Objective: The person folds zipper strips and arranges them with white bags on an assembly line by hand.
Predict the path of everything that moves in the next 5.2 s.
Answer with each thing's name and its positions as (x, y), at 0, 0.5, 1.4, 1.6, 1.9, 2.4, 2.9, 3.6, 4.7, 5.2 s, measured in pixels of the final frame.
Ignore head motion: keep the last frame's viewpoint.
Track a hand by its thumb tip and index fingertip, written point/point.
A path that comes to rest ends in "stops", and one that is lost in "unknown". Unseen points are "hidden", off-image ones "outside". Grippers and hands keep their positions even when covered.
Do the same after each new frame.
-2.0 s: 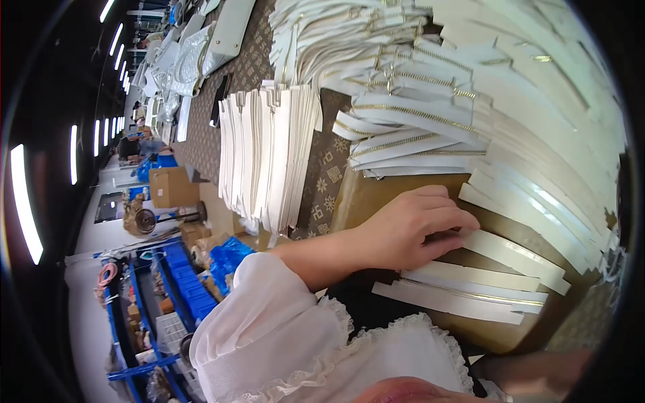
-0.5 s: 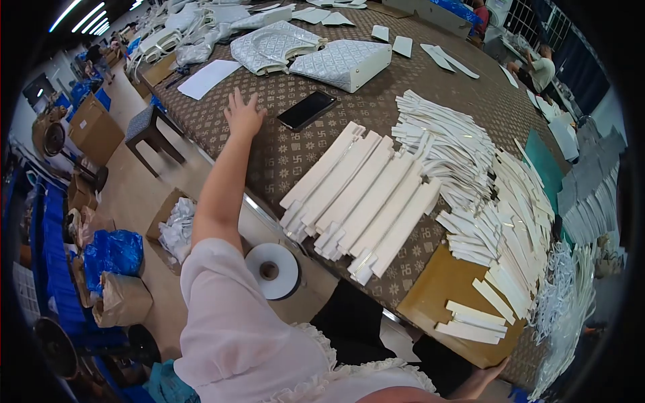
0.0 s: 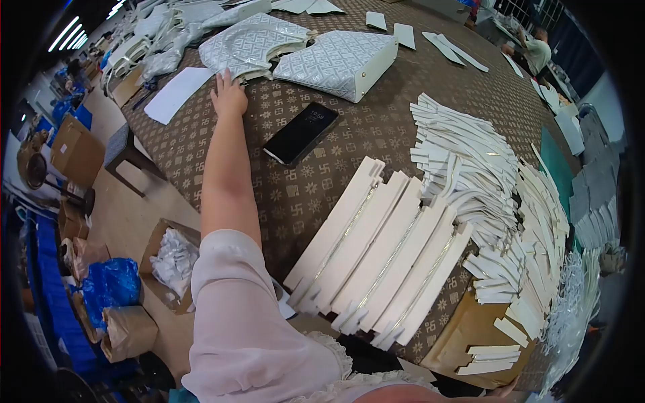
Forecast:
white quilted handbag: (252, 45) (241, 43) (180, 59) (157, 89) (187, 150) (186, 159) (170, 184) (141, 159) (201, 130) (206, 104)
left hand: (241, 88)/(237, 81) (208, 43)/(212, 40) (139, 62)/(129, 70) (114, 115)/(102, 126) (150, 214)/(117, 202) (169, 210)/(138, 202) (172, 218)/(139, 222) (109, 192)/(87, 201) (193, 172)/(182, 167) (187, 144)/(180, 144)
right hand: (520, 375)/(515, 368) (520, 361)/(513, 354) (516, 371)/(518, 360) unknown

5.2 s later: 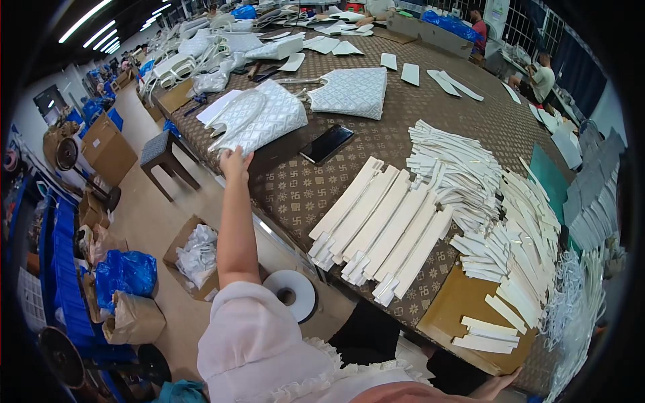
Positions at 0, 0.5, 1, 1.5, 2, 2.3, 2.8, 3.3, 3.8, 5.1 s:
white quilted handbag: (261, 116) (257, 132) stops
cream notched strip: (506, 313) (506, 313) (506, 313) (506, 313) (506, 313) (503, 309) (504, 310) (522, 314) (501, 325) (496, 331)
zipper panel with cream strips: (488, 335) (488, 335) (488, 335) (488, 335) (487, 337) (484, 335) (472, 336) stops
left hand: (240, 144)/(233, 145) (232, 155)/(198, 147) (467, 325)/(484, 277) (462, 348)/(487, 308) (459, 348)/(472, 335) (454, 342)/(465, 333) (491, 316)/(503, 292) (519, 313)/(516, 307) (497, 323)/(498, 321) (469, 314)/(466, 308)

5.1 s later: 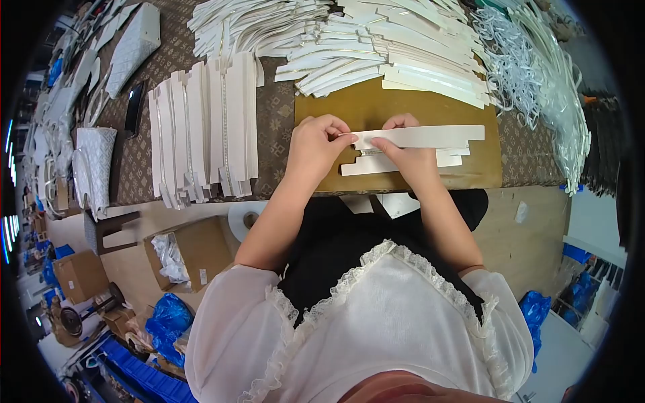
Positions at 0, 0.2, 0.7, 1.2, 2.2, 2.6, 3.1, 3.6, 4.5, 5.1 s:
cream notched strip: (419, 136) (417, 135) (415, 133) (404, 132) (390, 123) (408, 132) (405, 137) stops
left hand: (353, 139)/(344, 135) (352, 140)/(343, 135) (351, 140)/(343, 134) (352, 140)/(344, 134) (357, 177)/(353, 151) (358, 186)/(358, 157) (361, 186)/(365, 150) (366, 187)/(369, 146) (367, 183)/(370, 146) (382, 178)/(382, 139)
right hand: (373, 141)/(387, 131) (373, 140)/(386, 131) (373, 141)/(386, 131) (362, 144)/(378, 132) (362, 144)/(377, 127) (422, 134)/(426, 128) (432, 137)/(436, 138) (430, 138)/(434, 140) (450, 134)/(454, 137) (448, 133)/(456, 138)

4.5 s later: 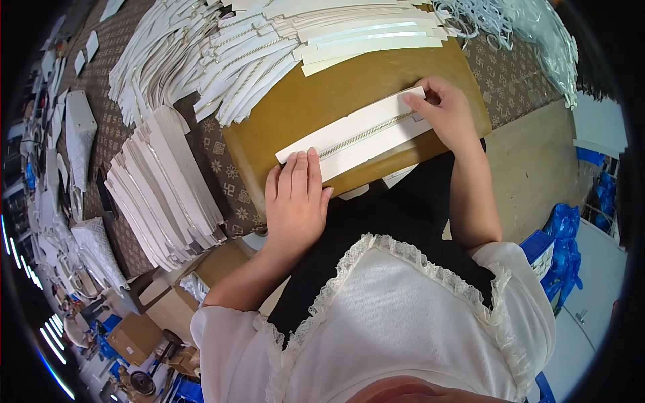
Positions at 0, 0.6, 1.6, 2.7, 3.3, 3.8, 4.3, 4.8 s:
cream notched strip: (351, 124) (352, 123) (351, 122) (352, 124) (344, 124) (338, 130) (342, 140) (309, 146)
zipper panel with cream strips: (357, 138) (357, 138) (357, 138) (357, 138) (357, 138) (349, 146) (343, 163) (322, 149)
left hand: (328, 190)/(313, 152) (341, 179)/(323, 139) (364, 174)/(355, 132) (409, 149)/(399, 110) (409, 132)/(395, 101) (337, 184)/(301, 153) (305, 168)/(288, 149) (307, 124)/(289, 107)
right hand: (406, 96)/(414, 96) (404, 96)/(417, 97) (408, 95)/(418, 96) (414, 92)/(423, 91) (408, 127)/(398, 93) (407, 123)/(398, 95) (328, 137)/(312, 115) (338, 72)/(325, 57)

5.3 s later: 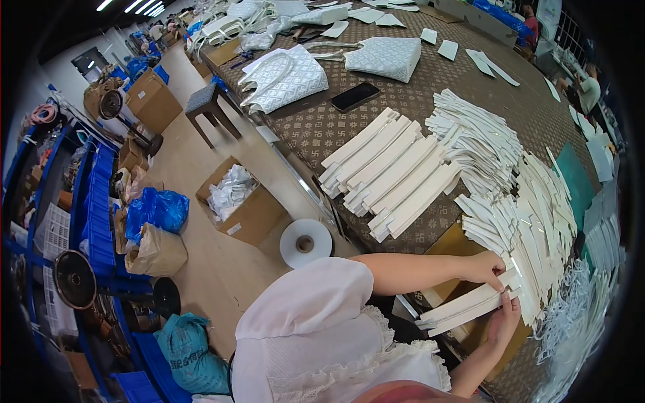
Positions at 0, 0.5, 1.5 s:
right hand: (507, 292)/(507, 283) (498, 289)/(497, 280) (497, 298)/(499, 294)

